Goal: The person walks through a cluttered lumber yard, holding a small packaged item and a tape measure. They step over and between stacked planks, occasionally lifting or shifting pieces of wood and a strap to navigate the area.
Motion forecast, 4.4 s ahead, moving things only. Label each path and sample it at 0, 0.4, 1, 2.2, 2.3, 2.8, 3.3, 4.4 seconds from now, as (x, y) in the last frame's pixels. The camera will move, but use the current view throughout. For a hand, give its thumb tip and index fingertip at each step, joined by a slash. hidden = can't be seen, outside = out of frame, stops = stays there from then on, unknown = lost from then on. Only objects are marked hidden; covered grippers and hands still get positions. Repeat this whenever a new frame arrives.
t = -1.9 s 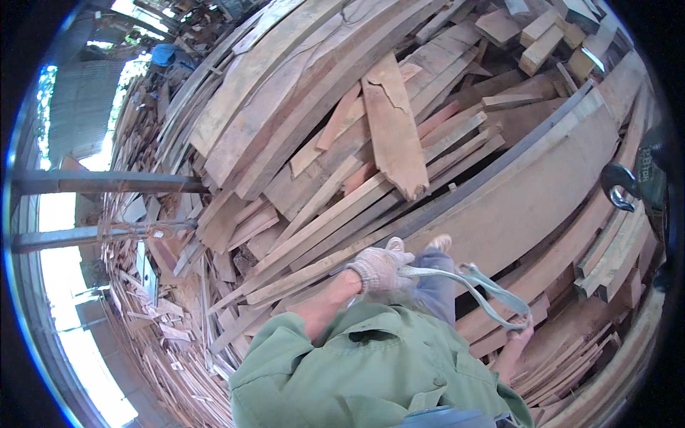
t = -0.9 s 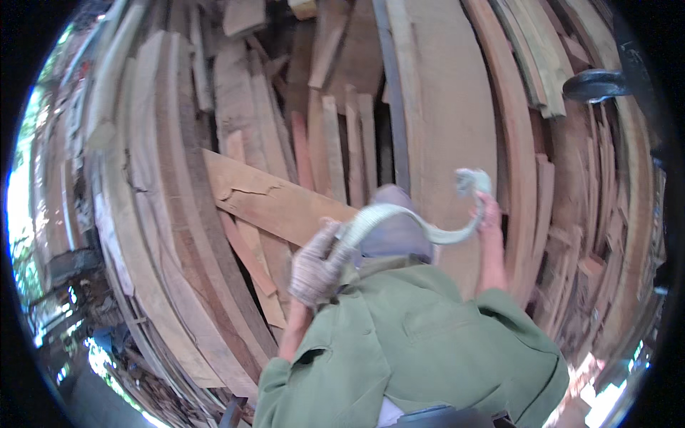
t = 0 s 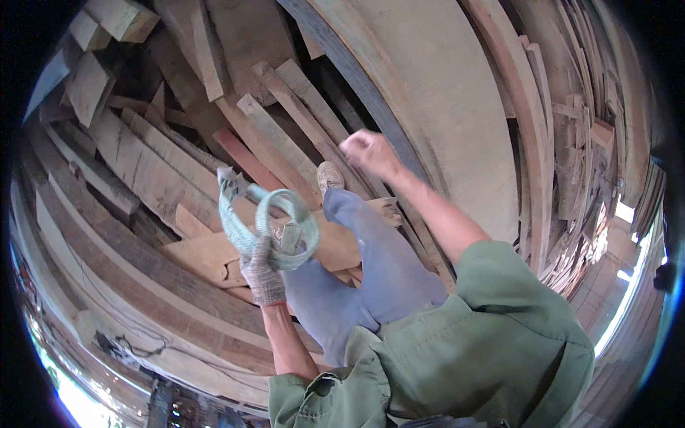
pale green lifting strap: (276, 227) (235, 186) (227, 184) (231, 178) (228, 180) (225, 182) (248, 172) (295, 157)
long narrow gray plank: (359, 80) (332, 42) (285, 65) (263, 115) stops
left hand: (264, 240)/(259, 233) (224, 191)/(220, 187) (219, 183)/(215, 174) (240, 199)/(237, 192) (239, 203)/(236, 193) (231, 194)/(228, 190) (236, 200)/(235, 193) (280, 177)/(275, 178)
right hand: (342, 151)/(346, 151) (360, 93)/(369, 75) (335, 140)/(335, 122) (232, 161)/(237, 163) (224, 162)/(226, 166) (239, 172)/(227, 164) (293, 83)/(277, 88) (373, 102)/(389, 109)

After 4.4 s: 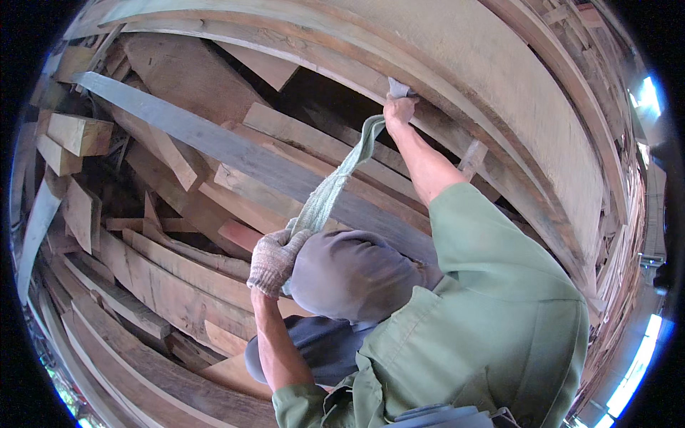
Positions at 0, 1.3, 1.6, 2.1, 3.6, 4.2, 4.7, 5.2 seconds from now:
pale green lifting strap: (321, 203) (296, 192) (249, 258) (154, 375) (109, 212) (51, 183) (51, 160) (89, 128)
left hand: (305, 233)/(301, 240) (283, 207)/(285, 216) (233, 302)/(236, 294) outside/(172, 419) (119, 267)/(128, 273) (45, 229)/(51, 237) (38, 195)/(45, 200) (63, 161)/(70, 168)
right hand: (385, 97)/(408, 98) (400, 90)/(384, 83) (353, 68)/(328, 71) (147, 26)/(120, 57) (114, 107)/(124, 117) (93, 34)/(93, 45) (94, 40)/(96, 41) (154, 31)/(154, 32)

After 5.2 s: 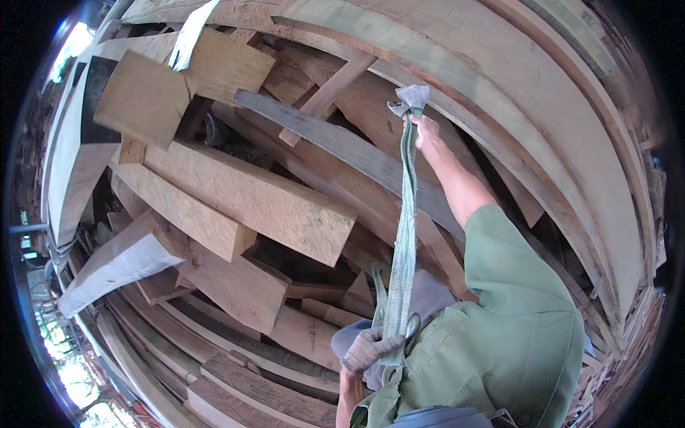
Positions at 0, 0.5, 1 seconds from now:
pale green lifting strap: (399, 278) (405, 225) (414, 184)
left hand: (401, 338)/(399, 336) (406, 277)/(398, 284) (422, 230)/(414, 240)
right hand: (409, 114)/(405, 114) (418, 96)/(415, 97) (440, 82)/(431, 79)

